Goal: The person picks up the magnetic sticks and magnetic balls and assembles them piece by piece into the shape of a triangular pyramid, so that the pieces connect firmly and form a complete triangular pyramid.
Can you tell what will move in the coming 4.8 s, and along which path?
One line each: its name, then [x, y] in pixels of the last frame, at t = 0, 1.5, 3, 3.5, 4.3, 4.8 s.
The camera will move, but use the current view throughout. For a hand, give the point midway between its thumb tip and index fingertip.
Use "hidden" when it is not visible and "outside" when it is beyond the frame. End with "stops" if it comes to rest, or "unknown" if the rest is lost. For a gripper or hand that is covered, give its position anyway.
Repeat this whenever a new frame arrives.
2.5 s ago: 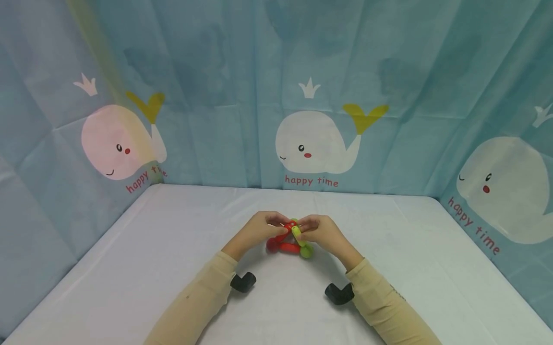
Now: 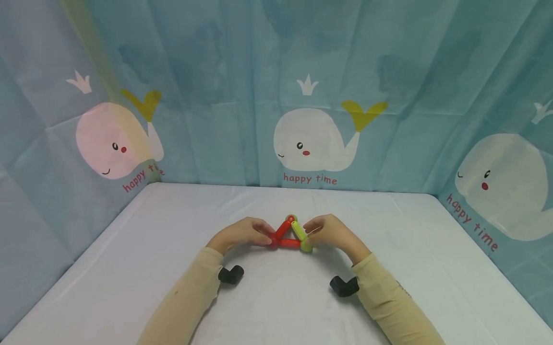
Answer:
red magnetic ball: hidden [330, 237] [308, 216] [297, 212] [290, 217] [290, 217]
right hand: [300, 236] [326, 237] [304, 213] [292, 209] [283, 216] [283, 217]

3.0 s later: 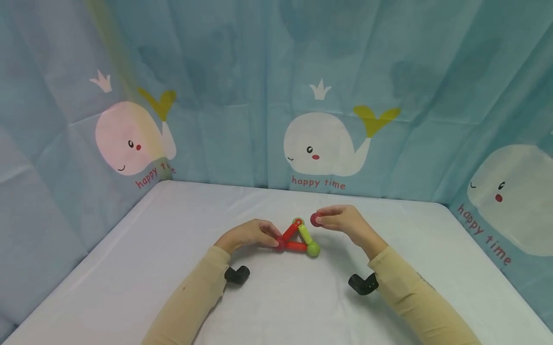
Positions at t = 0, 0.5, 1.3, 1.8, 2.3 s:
red magnetic ball: [316, 219] [305, 215] [298, 219] stops
right hand: [312, 216] [301, 212] [291, 219] [291, 220] [296, 214]

